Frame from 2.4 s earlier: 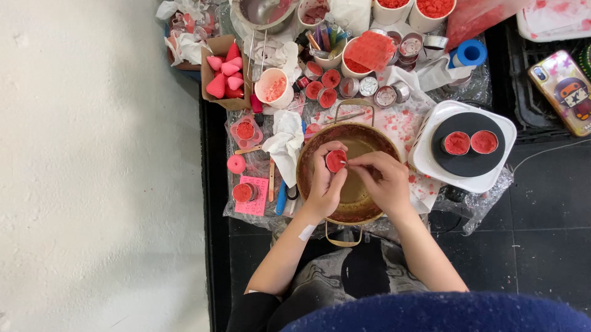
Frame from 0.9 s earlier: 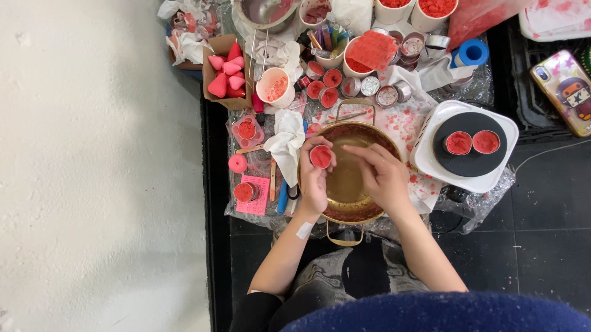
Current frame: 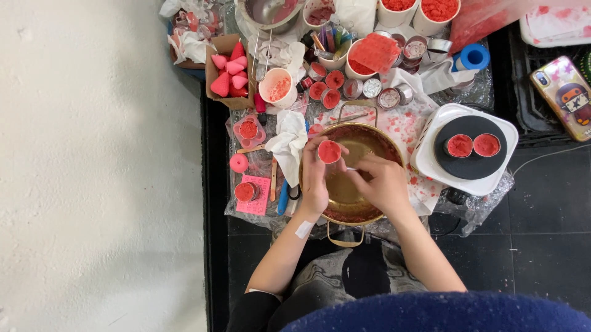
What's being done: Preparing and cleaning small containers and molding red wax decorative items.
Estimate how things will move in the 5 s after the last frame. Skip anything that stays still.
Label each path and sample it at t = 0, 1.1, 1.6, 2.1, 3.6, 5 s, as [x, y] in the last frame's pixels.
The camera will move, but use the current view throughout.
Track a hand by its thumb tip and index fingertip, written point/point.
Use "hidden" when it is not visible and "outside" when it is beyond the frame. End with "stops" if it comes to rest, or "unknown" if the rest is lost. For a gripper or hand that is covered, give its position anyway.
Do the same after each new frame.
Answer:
tealight tin with red wax: [330, 151] [346, 157] [356, 158] [353, 157] [240, 189] [243, 191]
left hand: [319, 159]/[326, 140] [351, 172]/[329, 143] [341, 169]/[334, 156] [345, 161]/[346, 142] [251, 197]/[227, 180] [339, 168]/[340, 147]
right hand: [349, 171]/[356, 168] [358, 167]/[365, 148] [364, 165]/[369, 151] [364, 167]/[377, 161] [342, 177]/[350, 171] [356, 177]/[356, 155]

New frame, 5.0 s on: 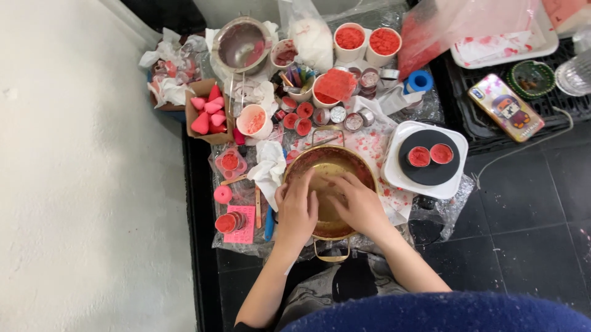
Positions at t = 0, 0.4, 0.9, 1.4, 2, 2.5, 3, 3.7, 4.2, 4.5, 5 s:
pink-handled needle tool: hidden [337, 194] [356, 189] [378, 189] [477, 166] [476, 164] [481, 165] [482, 163] [466, 169] [456, 168] [451, 166]
left hand: [314, 191]/[313, 173] [326, 198]/[327, 188] [331, 202]/[328, 199] [305, 209]/[315, 198] [327, 212]/[308, 176] [326, 212]/[308, 180] stops
right hand: [330, 199]/[328, 179] [340, 203]/[333, 183] [351, 192]/[345, 189] [368, 192]/[362, 187] [479, 161]/[476, 162] [479, 159]/[476, 160] [485, 161]/[482, 161] [486, 158]/[483, 159] [468, 162]/[465, 163] [457, 163]/[454, 164] [452, 163]/[450, 162]

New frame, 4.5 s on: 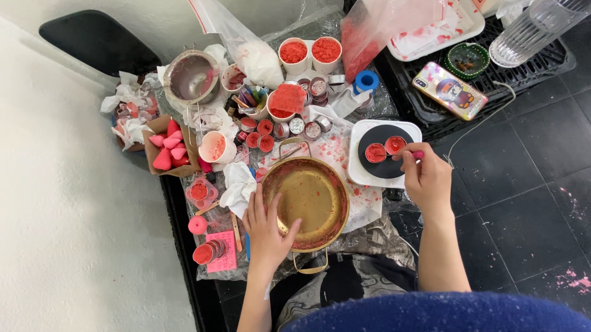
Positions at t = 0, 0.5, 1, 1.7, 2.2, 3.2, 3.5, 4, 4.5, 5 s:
pink-handled needle tool: [406, 155] [402, 154] [401, 154] [408, 155] [408, 155] [410, 156] [408, 156] [410, 156] [428, 151] [426, 149]
right hand: [406, 150]/[404, 152] [402, 151]/[400, 151] [400, 151]/[398, 151] [408, 150]/[405, 150] [409, 152]/[406, 151] [410, 151]/[407, 151] [408, 153]/[405, 153] [409, 153]/[406, 153] [429, 144]/[426, 146] [427, 143]/[425, 146]

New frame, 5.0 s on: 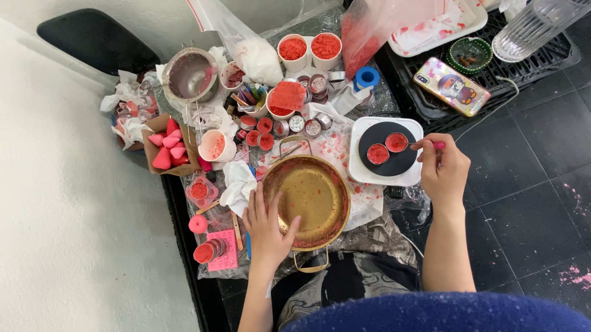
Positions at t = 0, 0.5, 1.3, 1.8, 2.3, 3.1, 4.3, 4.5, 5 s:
pink-handled needle tool: [426, 145] [434, 144] [334, 192] [323, 194] [319, 191] [309, 190] [298, 200] stops
crumpled white tissue: [238, 184] [238, 184] [238, 184] [227, 178] [215, 181] [241, 176] [247, 196] [249, 191] [240, 191]
blue silicone spatula: [248, 243] [248, 243] [248, 243] [248, 243] [248, 243] [248, 243] [248, 243] [248, 243] [224, 184]
left hand: [298, 218]/[278, 192] [297, 217]/[277, 191] [259, 235]/[243, 223] [233, 207]/[230, 197] [229, 216]/[231, 201] [229, 197]/[224, 182] [247, 196]/[235, 202] [256, 191]/[237, 201] [237, 202]/[229, 199]
right hand: [427, 139]/[424, 142] [436, 138]/[433, 140] [330, 192]/[322, 185] [322, 198]/[313, 193] [317, 201]/[310, 191] [309, 202]/[301, 189] [302, 206]/[300, 202] stops

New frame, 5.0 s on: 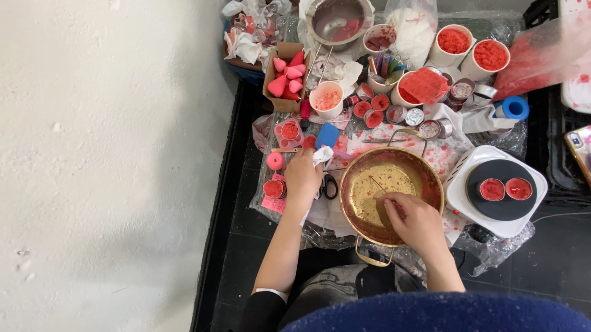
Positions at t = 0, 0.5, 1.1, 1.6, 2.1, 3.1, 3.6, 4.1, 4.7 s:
pink-handled needle tool: [387, 196] [388, 195] [390, 198] [393, 200] [393, 201] [399, 194] [394, 191] hidden hidden
crumpled white tissue: [322, 156] [320, 146] [365, 147] [364, 154] [370, 140] [381, 201] [359, 174] [334, 172] [331, 171]
metal tweezers: [384, 140] [384, 140] [384, 140] [384, 140] [389, 142] [416, 188] [412, 196] [406, 208] [458, 207]
blue silicone spatula: [325, 143] [328, 130] [325, 142] [323, 148] [316, 155] [317, 159] stops
left hand: [319, 165]/[313, 158] [320, 152]/[315, 146] [360, 151]/[369, 144] [358, 162]/[364, 157] [368, 147]/[368, 134] [387, 207]/[390, 193] [377, 170]/[383, 170] [349, 169]/[352, 166] [346, 171]/[351, 170]
right hand: [387, 203]/[385, 199] [388, 203]/[385, 198] [389, 206]/[387, 200] [390, 205]/[389, 199] [388, 205]/[384, 197] [403, 198]/[398, 194] [405, 203]/[401, 197] [394, 219]/[402, 195] [452, 211]/[456, 202]

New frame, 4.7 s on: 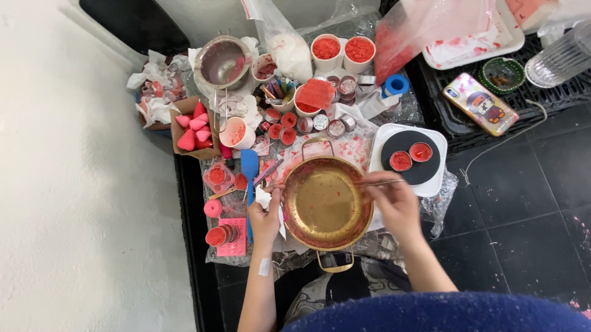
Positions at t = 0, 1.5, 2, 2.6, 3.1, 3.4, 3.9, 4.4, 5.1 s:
metal tweezers: [379, 182] [445, 161] [420, 169] [334, 186] [337, 186] [339, 183] [341, 184] [337, 137] [350, 118]
tealight tin with red wax: [420, 152] [421, 155] [396, 160] [309, 193] [314, 190] [317, 186] [319, 186] [317, 136] [330, 129]
right hand: [371, 189]/[370, 180] [436, 165]/[436, 160] [416, 170]/[416, 164] [335, 189]/[334, 185] [340, 187]/[340, 184] [343, 185]/[343, 181] [346, 185]/[344, 183] [330, 142]/[332, 136] [348, 122]/[347, 115]

